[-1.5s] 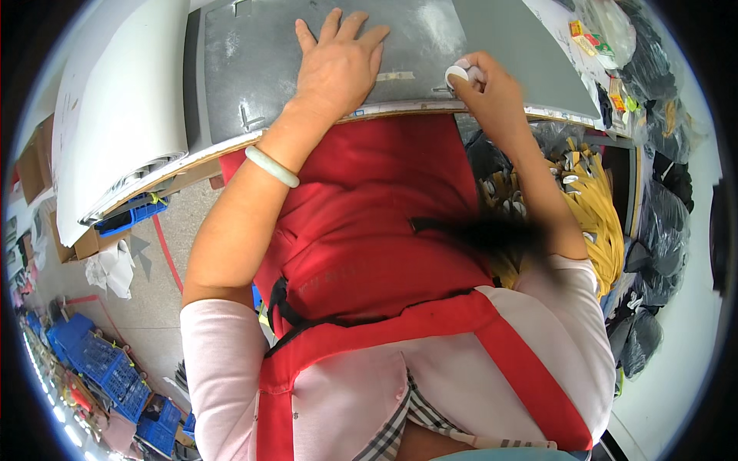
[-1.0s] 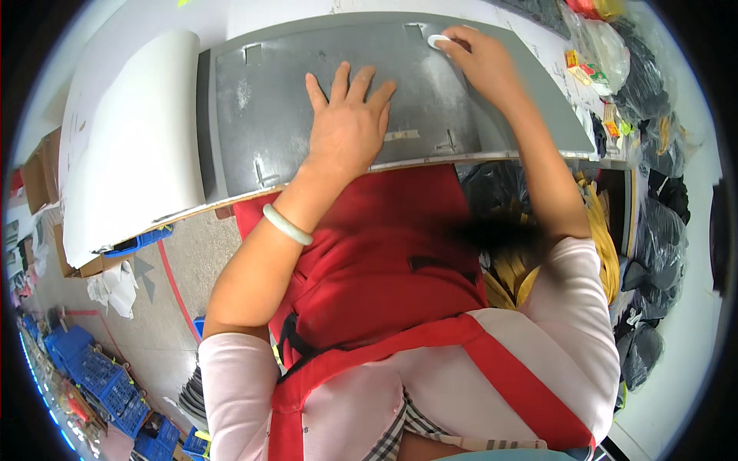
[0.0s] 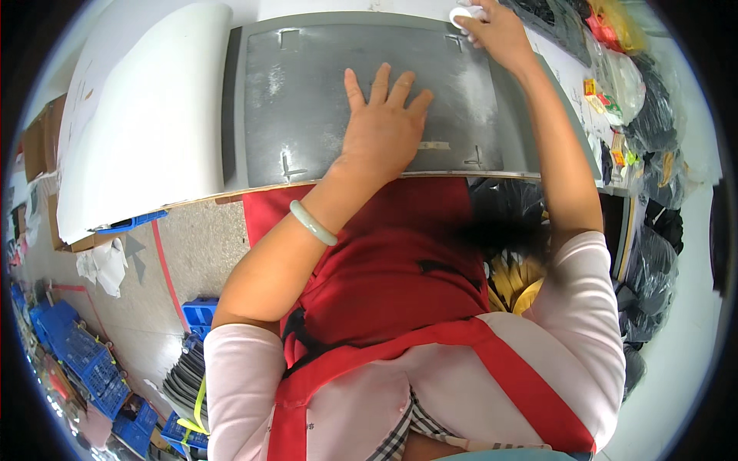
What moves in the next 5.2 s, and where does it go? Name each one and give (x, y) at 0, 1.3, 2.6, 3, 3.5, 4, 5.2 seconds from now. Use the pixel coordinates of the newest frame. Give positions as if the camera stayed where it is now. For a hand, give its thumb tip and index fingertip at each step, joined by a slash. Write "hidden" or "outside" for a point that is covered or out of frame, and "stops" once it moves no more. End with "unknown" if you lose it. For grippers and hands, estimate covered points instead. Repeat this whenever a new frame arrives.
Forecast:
round white tailor's chalk: (460, 16) (310, 71) (462, 62) (508, 60) hidden hidden (597, 90)
dark grey slotted template: (369, 101) (369, 101) (369, 101) (382, 92) (386, 66) (496, 56) (523, 28)
grey fabric panel with white back: (513, 127) (513, 127) (513, 127) (513, 127) (513, 127) (422, 116) (421, 90)
left hand: (419, 116)/(424, 93) (431, 115)/(426, 88) (438, 111)/(437, 87) (419, 109)/(421, 88) (424, 201)/(437, 187) (373, 163)/(375, 151) (488, 137)/(497, 121)
right hand: (456, 21)/(457, 19) (302, 60)/(311, 59) (459, 64)/(463, 59) (509, 58)/(503, 58) (516, 38)/(495, 30) (601, 47)/(581, 26) (599, 93)/(577, 70)

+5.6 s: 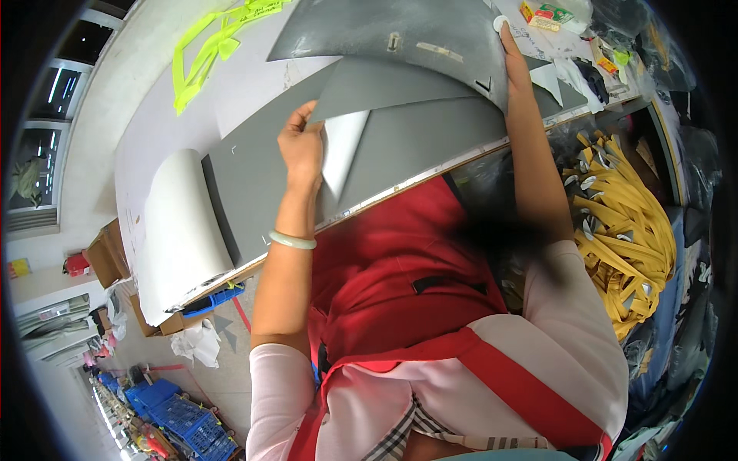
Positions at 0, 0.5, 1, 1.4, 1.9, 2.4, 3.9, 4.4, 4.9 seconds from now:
round white tailor's chalk: (502, 23) (537, 31) (650, 95) (687, 193) (672, 205) (674, 206) (669, 194) (668, 196) (673, 207)
dark grey slotted template: (398, 25) (434, 20) (579, 44) (653, 133) (626, 139) (644, 136) (632, 130) (630, 137) (638, 146)
grey fabric panel with white back: (346, 104) (338, 96) (385, 115) (404, 114) stops
dark navy rag: (592, 78) (592, 78) (592, 78) (592, 78) (556, 56) (472, 20) (383, 101) (338, 114) (559, 125)
left hand: (319, 122)/(319, 103) (348, 106)/(347, 106) (484, 174)/(494, 141) (576, 107)/(583, 87) (588, 87)/(584, 85) outside (374, 115)/(373, 104) (330, 128)/(327, 117) (548, 128)/(544, 118)
right hand: (504, 26)/(475, 24) (536, 35)/(508, 30) (651, 95)/(630, 79) (687, 194)/(677, 176) (670, 206)/(661, 190) (672, 203)/(663, 189) (664, 191)/(652, 176) (663, 199)/(652, 184) (672, 206)/(662, 191)

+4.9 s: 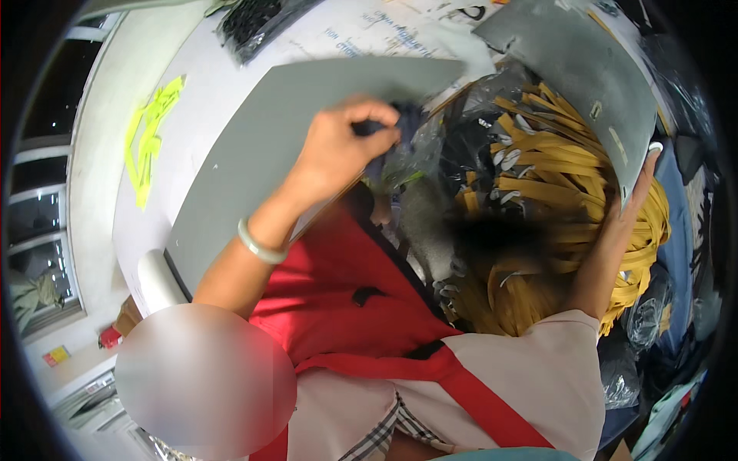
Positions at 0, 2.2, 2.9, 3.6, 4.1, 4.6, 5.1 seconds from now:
round white tailor's chalk: (655, 148) outside (262, 48) (265, 135) (266, 136) (263, 143) (264, 152)
dark grey slotted template: (588, 81) (396, 1) (261, 126) (241, 203) (248, 218) stops
grey fabric panel with white back: (277, 138) (160, 298) (172, 302) stops
dark navy rag: (394, 133) hidden hidden (443, 49) stops
left hand: (392, 137)/(389, 124) (123, 345)/(125, 341) (169, 346)/(160, 352) (232, 291)/(220, 281) (235, 299)/(225, 291) stops
right hand: (652, 147)/(635, 129) (520, 5)/(495, 6) (258, 63)/(274, 61) (261, 144)/(270, 133) (263, 140)/(271, 133) (261, 146)/(267, 143) (262, 148)/(266, 149)

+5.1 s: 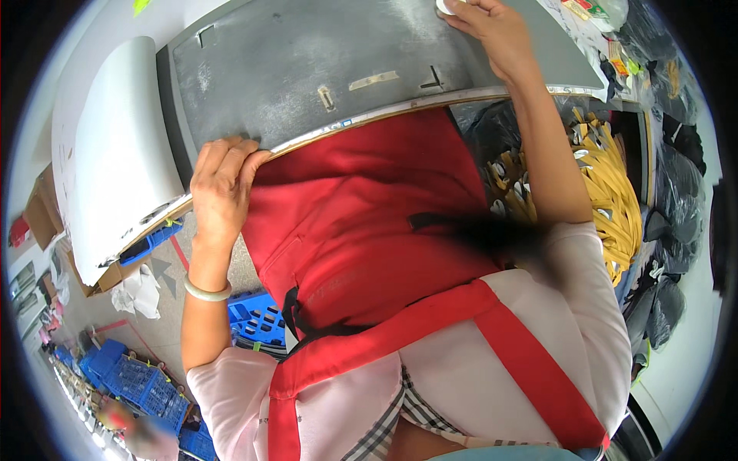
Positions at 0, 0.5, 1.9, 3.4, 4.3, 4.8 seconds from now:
round white tailor's chalk: (446, 6) (444, 11) (434, 81) outside (210, 23) (219, 28)
left hand: (261, 157)/(253, 146) (268, 153)/(256, 142) (337, 52)/(339, 29) (342, 58)/(344, 35) (354, 58)/(351, 30) (360, 56)/(349, 35)
right hand: (451, 2)/(450, 6) (439, 12)/(445, 21) (434, 83)/(434, 73) outside (204, 23)/(218, 17) (215, 15)/(222, 13)

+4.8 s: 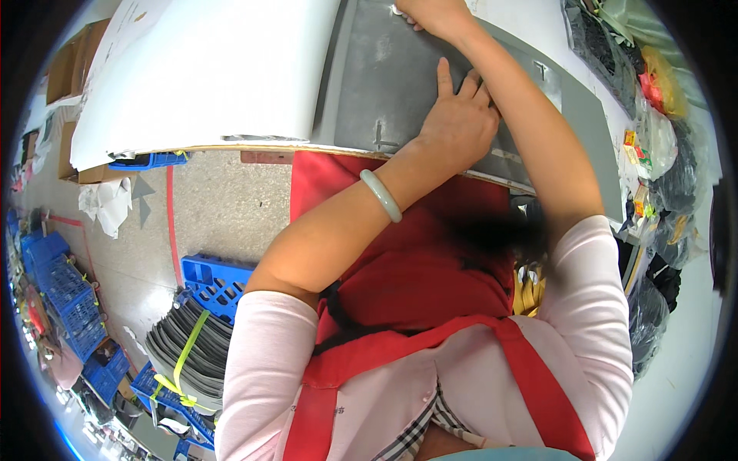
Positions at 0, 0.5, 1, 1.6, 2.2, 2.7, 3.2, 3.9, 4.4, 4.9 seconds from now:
round white tailor's chalk: (395, 10) (389, 122) (389, 115) (432, 93) (581, 102) hidden hidden (692, 191) (632, 98) (630, 92)
dark grey slotted template: (455, 90) (455, 90) (455, 90) (455, 90) (455, 90) (500, 81) (542, 88) (590, 146) (535, 28) (510, 52)
grey fabric panel with white back: (588, 133) (588, 133) (588, 133) (588, 133) (588, 133) (485, 147) (410, 87) (407, 52) (180, 59) (223, 41)
left hand: (491, 122)/(491, 99) (495, 123)/(497, 95) (490, 113)/(490, 88) (490, 117)/(500, 95) (487, 110)/(493, 92) (470, 174)/(483, 163) (449, 148)/(453, 141) (451, 45)/(452, 32) (98, 103)/(102, 118) (101, 106)/(79, 116)
right hand: outside/(407, 0) (392, 111)/(399, 105) (385, 116)/(385, 105) (435, 98)/(431, 86) (582, 99)/(576, 95) (603, 75)/(591, 64) (578, 26)/outside unknown

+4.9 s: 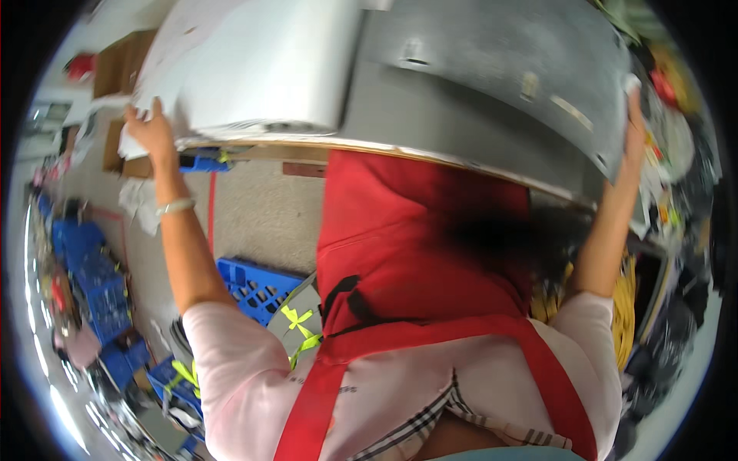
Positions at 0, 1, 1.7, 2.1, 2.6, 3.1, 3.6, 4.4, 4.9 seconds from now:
round white tailor's chalk: (632, 84) (575, 119) (576, 122) (577, 130) (570, 135) (552, 120) (540, 114) (560, 118) (563, 112)
dark grey slotted template: (513, 58) (494, 113) (496, 118) (503, 122) (510, 128) (481, 106) (440, 111) stops
left hand: (152, 100)/(130, 106) (416, 151)/(414, 132) (415, 150)/(411, 137) (415, 151)/(411, 138) (411, 151)/(406, 139) (401, 152)/(395, 143) (428, 158)/(420, 145) (440, 142)/(434, 127) (445, 138)/(437, 125)
right hand: (629, 86)/(610, 76) (577, 119)/(574, 121) (578, 123)/(576, 125) (580, 130)/(577, 132) (573, 134)/(571, 137) (555, 126)/(558, 121) (553, 122)/(552, 119) (561, 117)/(561, 120) (562, 111)/(564, 114)

